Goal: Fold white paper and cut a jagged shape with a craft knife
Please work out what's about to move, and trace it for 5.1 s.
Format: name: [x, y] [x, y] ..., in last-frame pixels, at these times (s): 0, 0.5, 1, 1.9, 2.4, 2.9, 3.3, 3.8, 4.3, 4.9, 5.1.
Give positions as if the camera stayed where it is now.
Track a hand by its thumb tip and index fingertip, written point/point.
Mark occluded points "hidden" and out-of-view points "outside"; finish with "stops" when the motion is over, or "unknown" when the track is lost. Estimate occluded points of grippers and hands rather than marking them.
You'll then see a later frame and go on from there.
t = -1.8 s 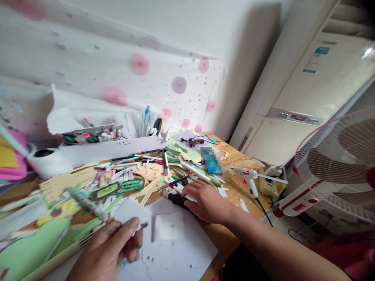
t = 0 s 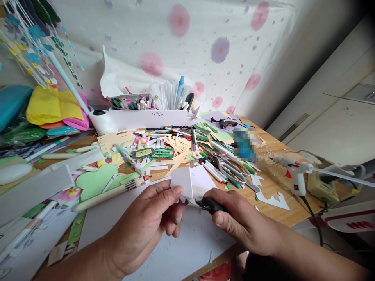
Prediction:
small white paper piece with a jagged edge: [182, 183] [181, 183] [182, 184] [181, 187] [178, 185] [183, 192] [185, 197] [188, 203] [192, 209] [190, 199] [183, 189]
black craft knife: [213, 206] [214, 204] [216, 203] [216, 203] [222, 200] [215, 212] [218, 217] [219, 219] [218, 224] [215, 216] [227, 200]
left hand: [184, 187]/[180, 202] [183, 187]/[185, 206] [187, 193]/[181, 213] [183, 194]/[179, 218] [178, 189]/[169, 219] [180, 199]/[171, 220] [181, 205]/[178, 223] [184, 210]/[180, 221] [191, 215]/[188, 227] [189, 208]/[179, 221] [182, 198]/[171, 216]
right hand: [213, 216]/[205, 216] [211, 215]/[208, 219] [216, 215]/[208, 220] [215, 219]/[213, 220] [224, 215]/[216, 210] [221, 221]/[207, 223] [221, 227]/[206, 227] [221, 231]/[205, 226] [220, 237]/[204, 230] [218, 227]/[206, 225] [228, 208]/[215, 207]

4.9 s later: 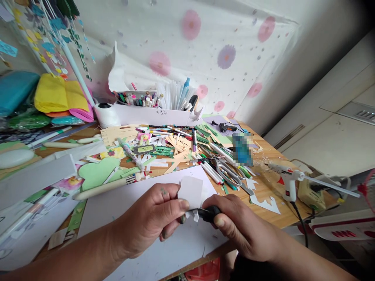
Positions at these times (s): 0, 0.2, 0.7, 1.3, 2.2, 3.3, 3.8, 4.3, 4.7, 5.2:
small white paper piece with a jagged edge: [191, 194] [185, 185] [187, 185] [186, 182] [187, 185] [187, 185] [185, 172] [180, 171] [176, 170] [184, 177]
black craft knife: [210, 214] [224, 199] [214, 195] [216, 201] [214, 203] [212, 203] [204, 193] [202, 195] [211, 190] [206, 197]
left hand: [191, 201]/[180, 214] [184, 192]/[172, 208] [191, 195]/[179, 214] [188, 190]/[177, 213] [189, 194]/[178, 220] [187, 194]/[179, 218] [179, 176]/[180, 202] unknown
right hand: [216, 220]/[204, 219] [227, 204]/[214, 203] [194, 199]/[202, 203] [217, 208]/[203, 210] [214, 214]/[205, 218] [212, 214]/[207, 214] [201, 203]/[200, 201] [197, 204]/[196, 205] [208, 197]/[202, 205] [205, 203]/[198, 206]

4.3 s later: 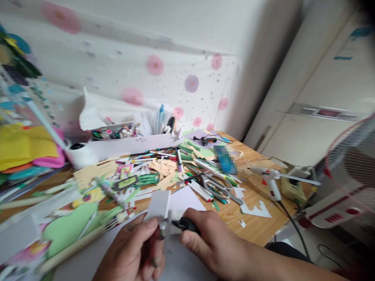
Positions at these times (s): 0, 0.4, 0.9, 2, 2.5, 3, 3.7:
small white paper piece with a jagged edge: [158, 205] [155, 205] [161, 212] [168, 214] [162, 210] [160, 215] [161, 219]
black craft knife: [187, 225] [193, 218] [189, 226] [191, 218] [193, 222] [189, 225] [190, 226]
right hand: [180, 238]/[183, 237] [187, 228]/[188, 237] [186, 235]/[184, 239] [173, 229]/[184, 229] [187, 233]/[181, 232] [181, 237]/[183, 234] [180, 242]/[186, 227]

